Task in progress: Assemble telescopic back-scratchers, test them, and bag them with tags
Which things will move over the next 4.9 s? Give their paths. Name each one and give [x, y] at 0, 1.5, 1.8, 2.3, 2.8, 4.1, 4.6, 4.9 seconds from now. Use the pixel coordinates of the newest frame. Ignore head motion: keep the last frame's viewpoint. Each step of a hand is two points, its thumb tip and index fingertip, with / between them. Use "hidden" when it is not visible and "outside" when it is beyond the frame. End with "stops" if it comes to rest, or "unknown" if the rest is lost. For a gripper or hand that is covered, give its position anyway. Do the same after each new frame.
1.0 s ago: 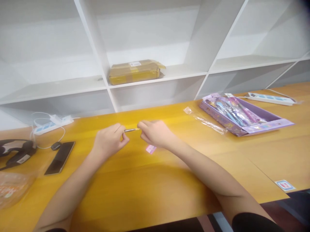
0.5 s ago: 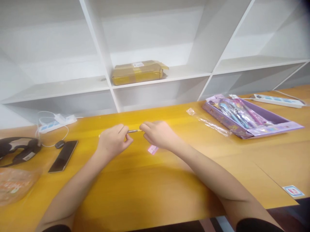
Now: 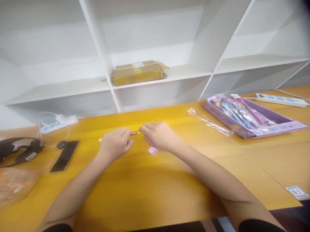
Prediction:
yellow telescopic back-scratcher: [134, 133] [146, 104] [149, 103] [152, 102] [147, 106] [153, 105] [151, 105] [148, 111]
left hand: [125, 136]/[126, 139] [79, 116]/[72, 122] [82, 116]/[73, 122] [81, 116]/[73, 121] [92, 117]/[92, 114] [95, 118]/[97, 115] [93, 119]/[95, 116] [108, 123]/[110, 119]
right hand: [145, 132]/[145, 134] [220, 97]/[215, 98] [223, 96]/[218, 97] [224, 96]/[218, 97] [202, 99]/[199, 101] [212, 98]/[209, 99] [212, 97]/[208, 99] [191, 102]/[187, 105]

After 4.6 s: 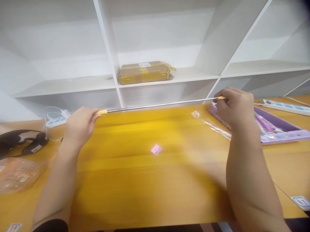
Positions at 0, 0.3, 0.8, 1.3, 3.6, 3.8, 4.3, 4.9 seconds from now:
yellow telescopic back-scratcher: [158, 105] [154, 111] [145, 111] [145, 112] hidden [143, 126] [144, 129] [153, 140]
clear plastic sleeve: [214, 126] [214, 126] [214, 126] hidden [166, 127] [137, 134] [140, 136] [122, 129]
left hand: [100, 115]/[102, 112] [114, 120]/[116, 117] [102, 118]/[105, 115] [99, 119]/[100, 116] unknown
right hand: [220, 100]/[215, 102] [197, 104]/[193, 107] [189, 107]/[185, 110] [192, 107]/[187, 108] [163, 120]/[165, 117] [138, 132]/[141, 123] [142, 129]/[144, 133] [155, 143]/[154, 150]

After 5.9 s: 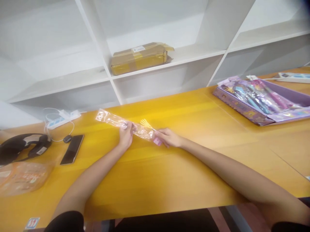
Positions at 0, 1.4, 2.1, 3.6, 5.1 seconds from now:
yellow telescopic back-scratcher: [154, 130] [154, 134] [143, 128] [138, 121] [145, 122]
clear plastic sleeve: [126, 126] [129, 126] [122, 119] [137, 119] [143, 120]
left hand: [131, 122]/[130, 125] [150, 134]/[149, 133] [140, 126]/[140, 127] [151, 135]/[149, 133] [150, 135]/[152, 133]
right hand: [154, 132]/[153, 140] [157, 135]/[161, 144] [156, 134]/[158, 140] [153, 147]/[150, 140] [154, 143]/[154, 141]

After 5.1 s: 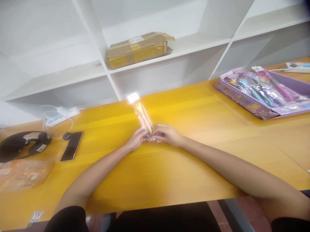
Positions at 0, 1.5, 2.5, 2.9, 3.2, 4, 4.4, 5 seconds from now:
yellow telescopic back-scratcher: [144, 118] [147, 118] [148, 120] [148, 121] [148, 122] [148, 121] [147, 121] [141, 132]
clear plastic sleeve: [142, 116] [145, 117] [146, 117] [147, 119] [147, 118] [147, 118] [145, 119] [140, 128]
left hand: [149, 131]/[151, 129] [154, 137]/[156, 129] [154, 137]/[153, 135] [153, 138]/[154, 134] [152, 137]/[153, 133] [151, 137]/[153, 133] [148, 136]/[152, 132] [139, 122]/[141, 125]
right hand: [153, 139]/[153, 137] [152, 138]/[159, 140] [153, 137]/[153, 142] [155, 137]/[154, 143] [155, 136]/[154, 142] [156, 135]/[153, 141] [156, 135]/[153, 141] [159, 146]/[154, 133]

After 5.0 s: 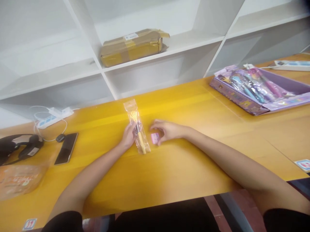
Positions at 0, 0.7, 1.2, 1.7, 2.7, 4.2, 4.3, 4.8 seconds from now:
yellow telescopic back-scratcher: [138, 131] [142, 141] [142, 142] [144, 148] [147, 162] [144, 163] stops
clear plastic sleeve: [137, 127] [141, 137] [141, 138] [143, 144] [147, 159] [144, 161] stops
small pink tag: [155, 138] [158, 136] [162, 133] [159, 121] [156, 121] [150, 124] [150, 125] [149, 130]
right hand: [156, 145]/[151, 132] [159, 142]/[157, 138] [161, 140]/[159, 133] [157, 123]/[154, 123] [156, 123]/[157, 120] [153, 126]/[152, 121] [153, 126]/[151, 123] [154, 129]/[149, 127]

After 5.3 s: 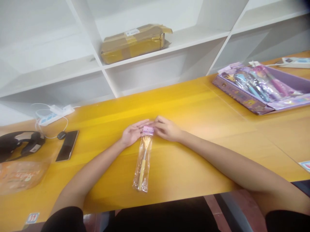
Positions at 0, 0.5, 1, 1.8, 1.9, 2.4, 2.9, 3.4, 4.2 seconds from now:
yellow telescopic back-scratcher: [143, 162] [144, 162] [145, 160] [145, 163] [144, 163] [145, 163] [145, 163] [149, 162] [150, 138]
clear plastic sleeve: [143, 159] [144, 159] [145, 157] [145, 160] [144, 160] [145, 161] [145, 160] [149, 159] [150, 136]
small pink tag: [148, 131] [149, 130] [150, 128] [148, 128] [148, 128] [149, 128] [149, 129] [151, 128] [147, 111]
left hand: [138, 127]/[149, 121] [141, 129]/[150, 121] [150, 131]/[153, 128] [150, 131]/[147, 129] [151, 131]/[147, 130] [149, 130]/[149, 128] [150, 130]/[149, 127] [149, 130]/[149, 126] [149, 129]/[147, 129]
right hand: [155, 128]/[148, 127] [153, 126]/[151, 122] [154, 128]/[151, 126] [149, 129]/[153, 127] [147, 130]/[152, 129] [146, 133]/[150, 133] [150, 134]/[151, 134] [155, 133]/[155, 131] [156, 115]/[155, 118]

